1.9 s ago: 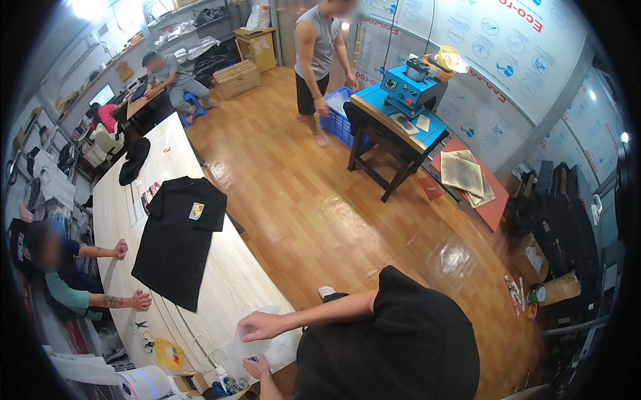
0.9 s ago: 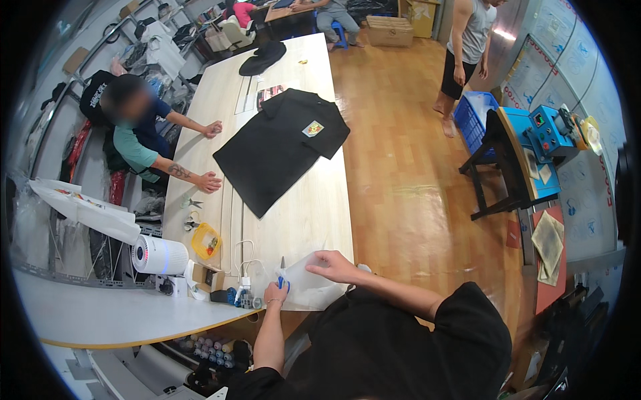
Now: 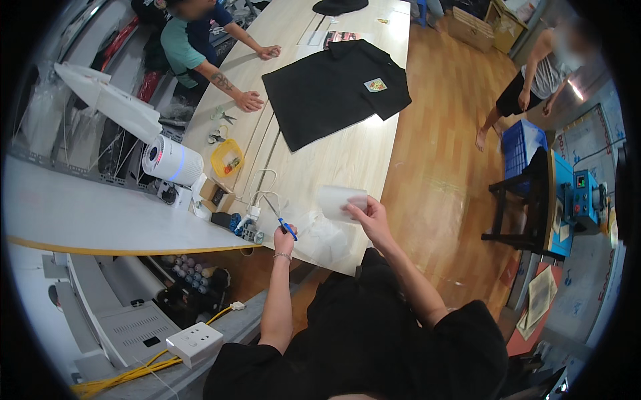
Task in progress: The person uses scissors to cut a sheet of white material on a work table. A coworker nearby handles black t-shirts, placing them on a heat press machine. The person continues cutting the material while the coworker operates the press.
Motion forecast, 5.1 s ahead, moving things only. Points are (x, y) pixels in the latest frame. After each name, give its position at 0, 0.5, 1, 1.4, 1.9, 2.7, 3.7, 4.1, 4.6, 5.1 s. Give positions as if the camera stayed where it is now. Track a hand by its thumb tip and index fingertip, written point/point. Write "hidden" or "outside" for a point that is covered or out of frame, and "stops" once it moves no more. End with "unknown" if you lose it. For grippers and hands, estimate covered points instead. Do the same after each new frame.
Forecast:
blue-handled scissors: (282, 221) (287, 220) (278, 203) (293, 211) (300, 223) (328, 213) (290, 208) (293, 209) (283, 213) (285, 213)
translucent white sheet: (342, 202) (336, 212) (330, 204) (344, 225) (341, 246) (363, 216) (330, 223) (336, 219) (330, 221) (328, 224)
left hand: (296, 226)/(293, 226) (304, 226)/(303, 221) (298, 214)/(295, 198) (306, 210)/(310, 208) (318, 236)/(318, 230) (344, 233)/(343, 216) (311, 216)/(310, 207) (310, 216)/(308, 208) (307, 218)/(300, 209) (309, 219)/(302, 213)
right hand: (350, 205)/(349, 200) (343, 211)/(341, 206) (340, 207)/(337, 202) (356, 226)/(355, 218) (357, 237)/(357, 228) (369, 221)/(374, 205) (335, 237)/(335, 222) (342, 221)/(343, 212) (330, 236)/(335, 231) (332, 236)/(334, 226)

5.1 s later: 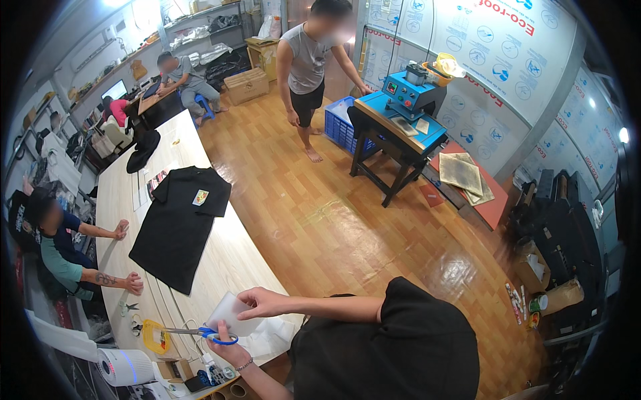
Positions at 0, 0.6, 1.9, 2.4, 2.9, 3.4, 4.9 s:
blue-handled scissors: (203, 332) (205, 332) (205, 333) (203, 334) (203, 334) (204, 334) (216, 327)
translucent white sheet: (233, 314) (235, 315) (235, 315) (240, 314) (240, 314) (241, 314) (232, 273)
left hand: (220, 322)/(215, 323) (221, 322)/(218, 323) (219, 324)/(217, 323) (218, 326)/(213, 325) (218, 325)/(214, 325) (219, 326)/(214, 325) (239, 328)/(220, 312)
right hand: (239, 318)/(239, 312) (241, 317)/(240, 311) (241, 314)/(242, 311) (241, 312)/(240, 308) (241, 311)/(240, 307) (241, 311)/(240, 307) (238, 283)/(236, 276)

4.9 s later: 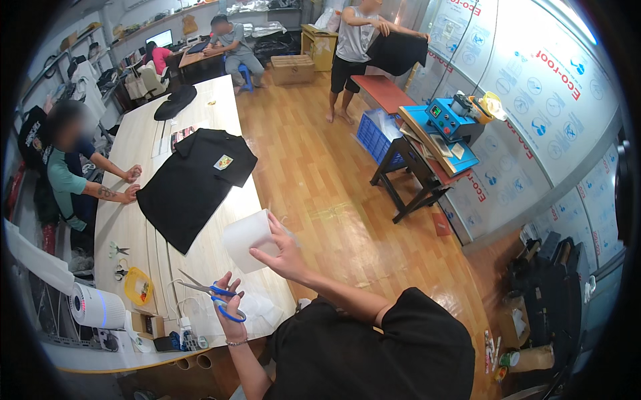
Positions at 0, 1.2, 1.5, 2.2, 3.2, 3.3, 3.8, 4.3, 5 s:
blue-handled scissors: (213, 292) (241, 296) (258, 290) (254, 290) (253, 289) (254, 289) (259, 293) (260, 294) (256, 289)
translucent white sheet: (249, 241) (254, 244) (257, 242) (240, 261) (245, 259) stops
left hand: (238, 298)/(222, 277) (259, 306)/(244, 281) (277, 305)/(264, 280) (275, 299)/(259, 279) (268, 299)/(260, 285) (268, 298)/(262, 285) (269, 303)/(265, 296) (270, 304)/(266, 297) (269, 301)/(267, 290)
right hand: (253, 253)/(253, 245) (259, 245)/(256, 243) (263, 237)/(256, 235) (250, 265)/(243, 264) (252, 269)/(248, 264) (252, 265)/(249, 260) (259, 263)/(256, 258) (259, 266)/(257, 263) (252, 269)/(250, 263)

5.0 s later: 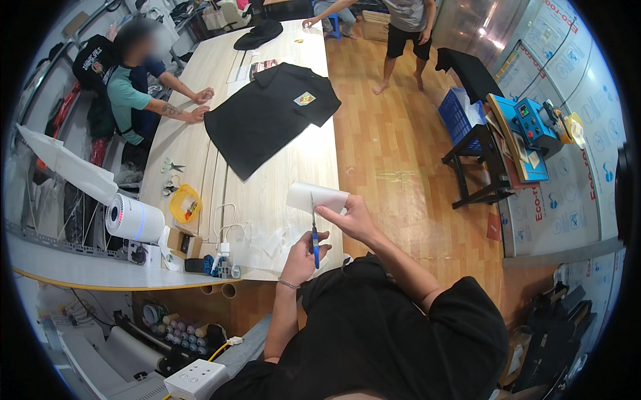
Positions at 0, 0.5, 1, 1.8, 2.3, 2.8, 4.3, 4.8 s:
blue-handled scissors: (314, 232) (311, 232) (308, 232) (302, 234) (303, 234) (305, 237) (308, 243) (310, 244)
left hand: (325, 248)/(325, 236) (323, 247)/(322, 234) (321, 247)/(319, 235) (317, 246)/(312, 234) (316, 245)/(313, 234) (316, 245)/(313, 234) (320, 253)/(315, 246) (321, 252)/(318, 244)
right hand: (320, 210)/(319, 204) (319, 213)/(318, 207) (320, 218)/(318, 209) (320, 227)/(319, 218) (321, 227)/(321, 219) (320, 228)/(318, 222) (323, 210)/(319, 190) (323, 212)/(318, 192)

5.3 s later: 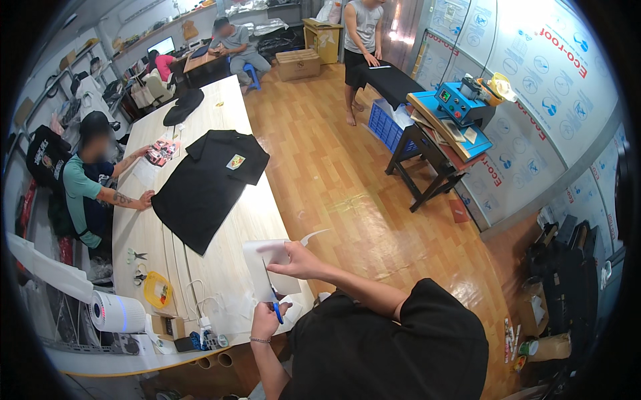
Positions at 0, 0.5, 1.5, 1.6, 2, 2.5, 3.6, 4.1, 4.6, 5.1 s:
blue-handled scissors: (274, 298) (273, 293) (217, 305) (220, 303) (244, 295) (282, 289) (253, 301) (272, 305) (264, 314) (267, 308)
translucent white sheet: (264, 266) (266, 257) (249, 289) (254, 294) (267, 281) (284, 245) (277, 236) (266, 259) (258, 289) (261, 273)
left hand: (289, 304)/(286, 300) (287, 299)/(282, 292) (232, 300)/(227, 296) (236, 299)/(229, 296) (264, 298)/(257, 293) (291, 298)/(285, 292) (264, 308)/(256, 310) (278, 313)/(270, 316) (273, 312)/(264, 311) (273, 311)/(266, 313)
right hand: (271, 267)/(260, 251) (269, 257)/(260, 235) (280, 308)/(257, 294) (282, 308)/(267, 296) (267, 259)/(264, 264) (285, 221)/(274, 218) (283, 232)/(273, 230) (275, 266)/(269, 266) (269, 295)/(263, 292) (271, 282)/(264, 277)

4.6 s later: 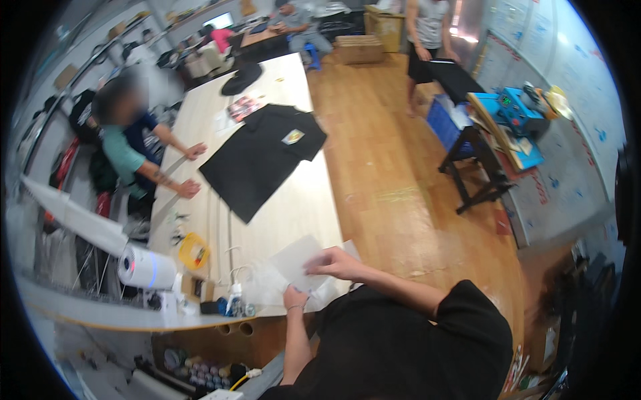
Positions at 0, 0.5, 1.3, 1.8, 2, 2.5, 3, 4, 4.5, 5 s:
blue-handled scissors: (297, 290) (302, 285) (303, 279) (307, 279) (307, 278) (308, 273) (301, 295) (301, 295) (301, 295) hidden
translucent white sheet: (302, 263) (308, 248) (312, 240) (313, 256) (315, 258) (313, 253) (276, 234) (281, 263) (298, 259) (312, 252)
left hand: (308, 289)/(299, 287) (309, 288)/(300, 289) (312, 285)/(299, 286) (319, 286)/(301, 286) (320, 286)/(301, 285) (314, 277)/(306, 277) (295, 277)/(303, 250) (261, 257)/(270, 249) (315, 264)/(296, 238) (324, 265)/(322, 247)
right hand: (312, 271)/(306, 267) (317, 258)/(310, 253) (319, 246)/(313, 242) (321, 259)/(316, 255) (320, 259)/(316, 255) (313, 250)/(307, 245) (274, 232)/(266, 222) (302, 281)/(293, 275) (298, 267)/(293, 257) (302, 245)/(293, 235)

